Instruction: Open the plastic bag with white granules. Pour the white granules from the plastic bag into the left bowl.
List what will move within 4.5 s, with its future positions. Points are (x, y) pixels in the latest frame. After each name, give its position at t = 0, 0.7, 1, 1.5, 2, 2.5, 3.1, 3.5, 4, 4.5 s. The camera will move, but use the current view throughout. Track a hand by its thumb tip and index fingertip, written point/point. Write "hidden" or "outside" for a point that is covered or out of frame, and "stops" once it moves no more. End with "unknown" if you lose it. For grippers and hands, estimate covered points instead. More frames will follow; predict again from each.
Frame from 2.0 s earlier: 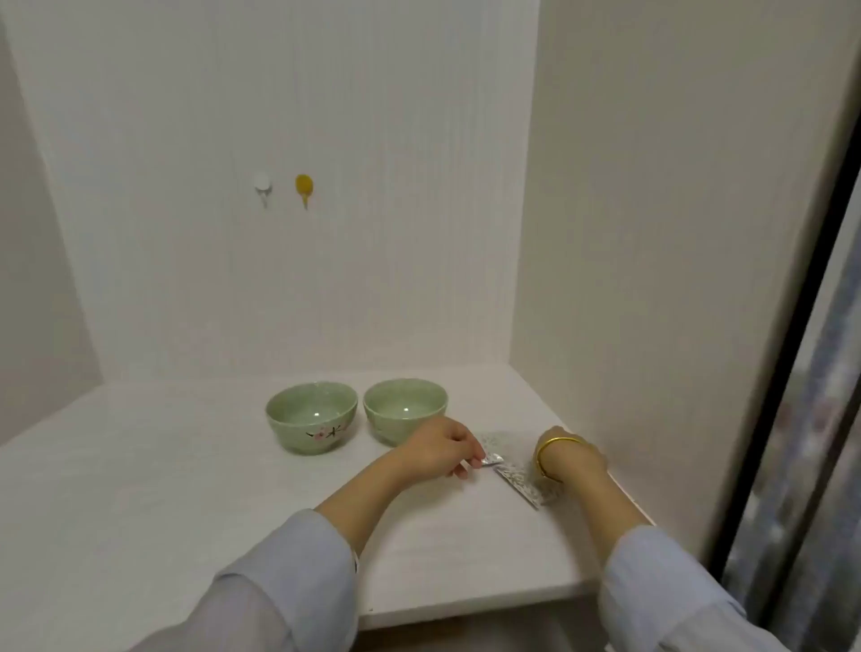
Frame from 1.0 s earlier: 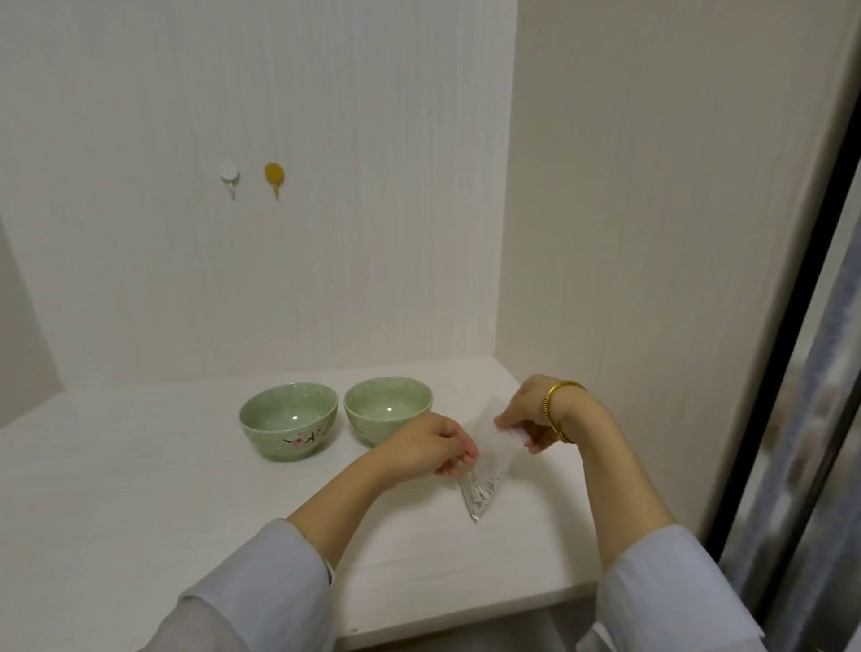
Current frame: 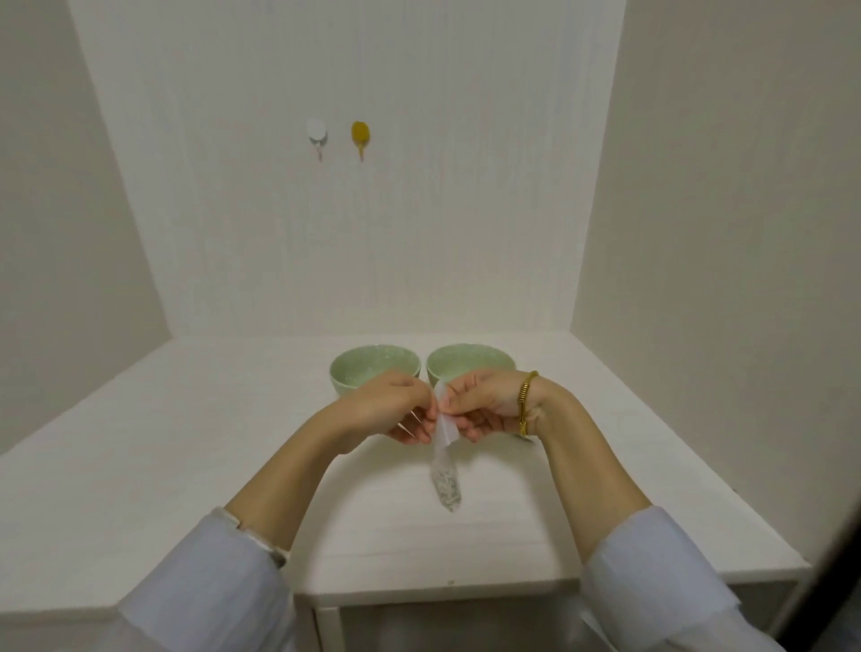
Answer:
green ceramic bowl with flower pattern: (373, 370) (373, 370) (373, 370) (373, 370) (373, 370) (373, 370) (373, 370) (373, 370) (375, 377) (393, 434)
small clear plastic zip bag: (445, 454) (452, 461) (457, 457) (455, 454) (448, 446) (449, 440) (448, 392) (470, 379) (482, 377) (513, 367)
left hand: (427, 402)/(432, 419) (462, 408)/(477, 428) (454, 410)/(471, 425) (445, 406)/(450, 411) (425, 396)/(413, 405) (414, 394)/(424, 404) (432, 330)/(442, 341) (352, 351)/(361, 355) (366, 390)/(349, 380) (342, 421)/(354, 417)
right hand: (433, 406)/(433, 415) (431, 389)/(439, 419) (436, 386)/(448, 412) (446, 386)/(469, 397) (461, 398)/(486, 395) (466, 395)/(489, 393) (431, 385)/(408, 398) (481, 363)/(452, 377) (509, 368)/(472, 378) (516, 384)/(496, 372)

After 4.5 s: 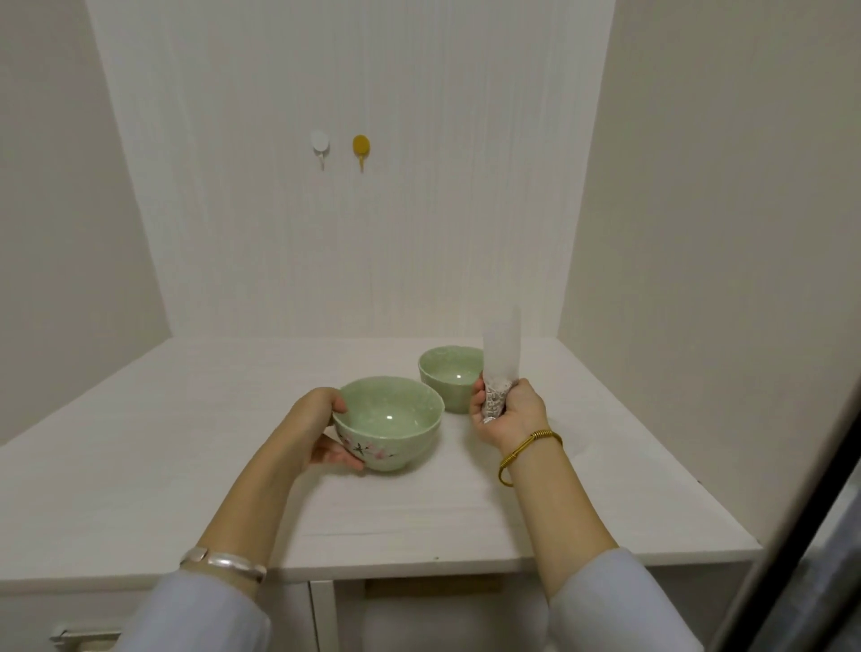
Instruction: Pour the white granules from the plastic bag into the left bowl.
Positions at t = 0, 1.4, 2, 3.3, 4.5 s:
green ceramic bowl with flower pattern: (387, 422) (441, 449) stops
small clear plastic zip bag: (499, 366) (496, 382) (483, 398) (478, 409) (476, 410)
left hand: (339, 413)/(350, 411) (413, 404)/(448, 414) (417, 416)/(437, 420) stops
right hand: (502, 382)/(483, 370) (520, 364)/(532, 383) (514, 365)/(531, 383) (504, 365)/(523, 379) (498, 362)/(511, 377)

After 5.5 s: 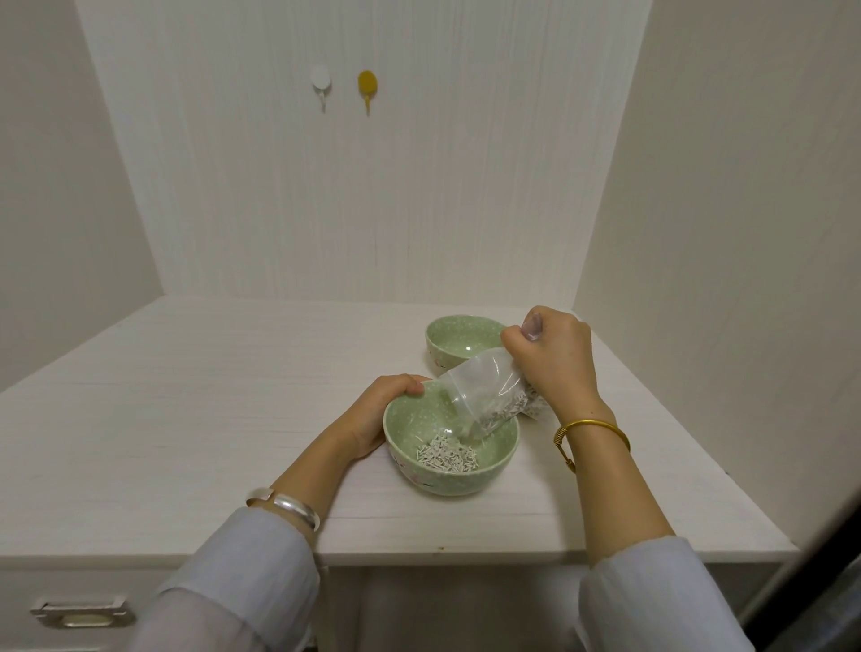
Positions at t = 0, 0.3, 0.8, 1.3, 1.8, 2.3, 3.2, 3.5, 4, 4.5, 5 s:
right hand: (516, 333)/(526, 349) (517, 333)/(527, 349) (519, 328)/(530, 345) (520, 327)/(533, 344) (519, 324)/(529, 340) (518, 323)/(530, 339) (520, 318)/(532, 336) (522, 316)/(534, 334) (514, 316)/(524, 333) stops

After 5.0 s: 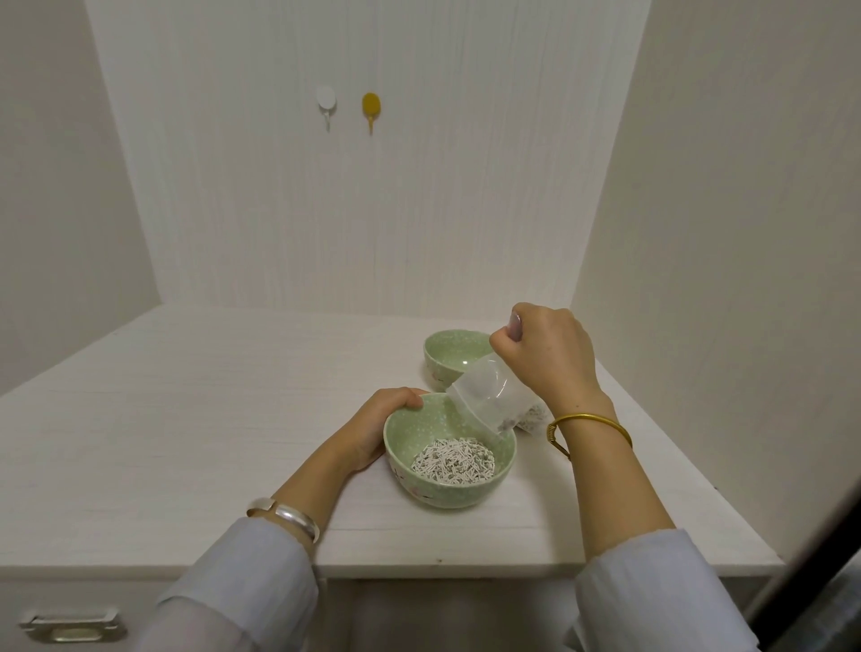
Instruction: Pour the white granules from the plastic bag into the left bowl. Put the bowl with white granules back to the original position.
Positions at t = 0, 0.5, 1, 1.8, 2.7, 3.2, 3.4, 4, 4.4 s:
small clear plastic zip bag: (495, 390) (475, 399) (469, 407) (463, 379) (464, 381) (462, 387) (459, 386) (545, 390) (544, 418)
left hand: (420, 406)/(442, 410) (421, 404)/(445, 408) (423, 406)/(450, 411) (454, 381)/(451, 385) (447, 365)/(448, 362) (452, 368)/(448, 373) (448, 364)/(444, 372) (401, 374)/(412, 379) (418, 424)/(422, 445)
right hand: (511, 331)/(523, 347) (482, 334)/(492, 347) (468, 343)/(479, 353) (503, 308)/(496, 324) (458, 392)/(469, 405) (452, 393)/(464, 408) (454, 395)/(462, 404) (549, 402)/(535, 402) (546, 418)/(553, 432)

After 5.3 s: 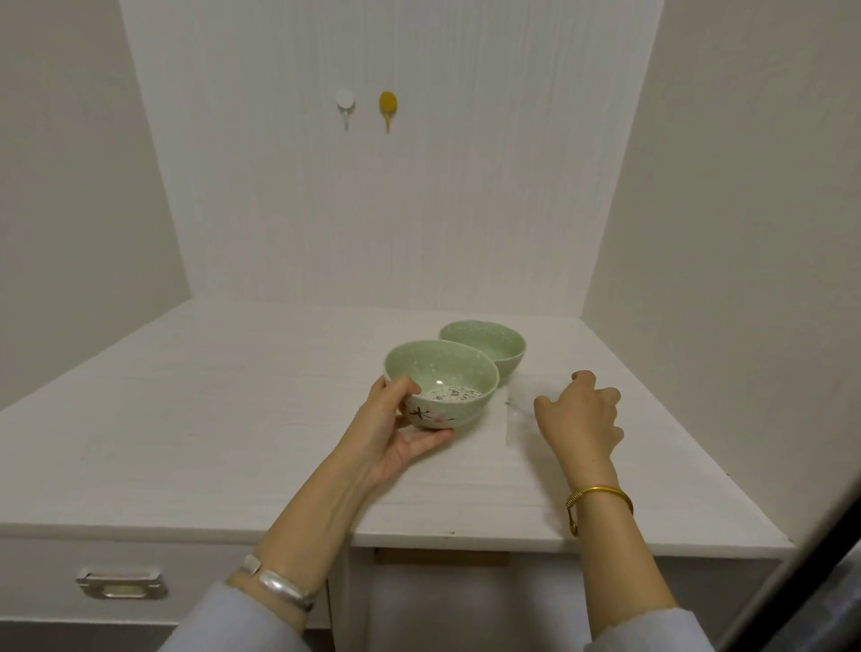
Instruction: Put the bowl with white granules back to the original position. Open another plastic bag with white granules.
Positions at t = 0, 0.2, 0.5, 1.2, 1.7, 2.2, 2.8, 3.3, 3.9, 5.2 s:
green ceramic bowl with flower pattern: (441, 383) (435, 381) (429, 380) (375, 347) (382, 340) (389, 341) stops
small clear plastic zip bag: (530, 405) (530, 405) (530, 405) (530, 405) (530, 405) (564, 415) (598, 374) (469, 423) (477, 430) (485, 446)
left hand: (427, 398)/(425, 384) (423, 393)/(421, 386) (416, 392)/(414, 377) (372, 348)/(339, 344) (373, 340)/(345, 334) (392, 352)/(354, 300) (445, 365)/(465, 353) (482, 367)/(469, 386) (490, 361)/(498, 381) (482, 396)/(483, 418)
right hand: (549, 403)/(573, 384) (543, 400)/(577, 377) (536, 400)/(568, 376) (513, 394)/(535, 369) (553, 392)/(553, 377) (619, 434)/(626, 430) (615, 325)/(610, 328) (481, 356)/(480, 360) (477, 354)/(471, 371) (480, 383)/(487, 400)

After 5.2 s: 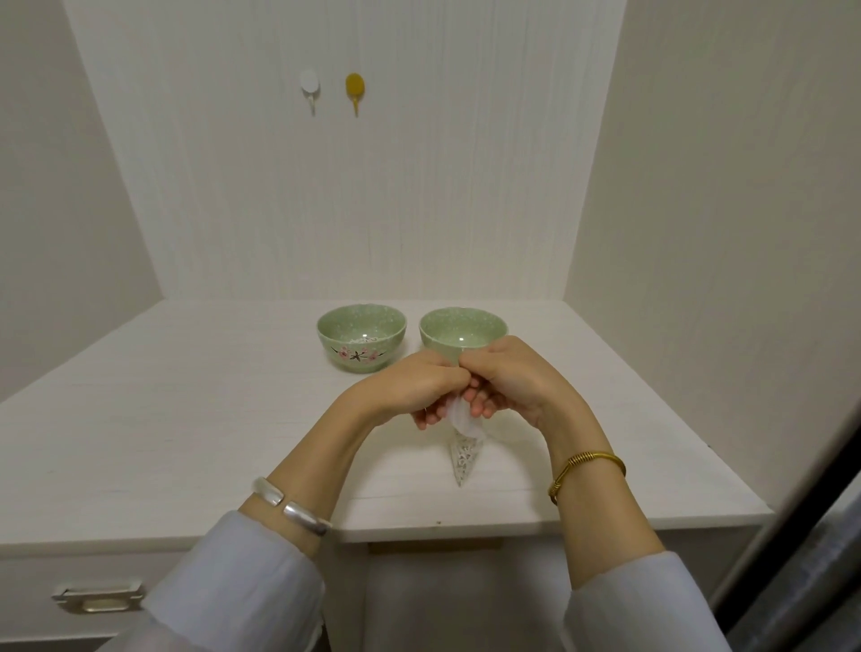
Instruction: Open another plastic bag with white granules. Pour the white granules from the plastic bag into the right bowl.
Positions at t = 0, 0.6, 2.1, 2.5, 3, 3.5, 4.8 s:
green ceramic bowl with flower pattern: (463, 332) (463, 332) (463, 332) (457, 333) (462, 335) (459, 317) (426, 421)
small clear plastic zip bag: (465, 434) (452, 396) (476, 356) (492, 357) (518, 345) (544, 331) (516, 346)
left hand: (462, 384)/(464, 407) (446, 344)/(435, 365) (441, 294)/(440, 322) (447, 349)/(449, 350) (450, 348)/(441, 342) (423, 338)/(424, 322) (392, 362)/(398, 389)
right hand: (460, 370)/(468, 388) (473, 353)/(475, 364) (484, 349)/(461, 352) (490, 351)/(471, 350) (511, 349)/(497, 342) (539, 346)/(530, 336) (525, 349)/(522, 354)

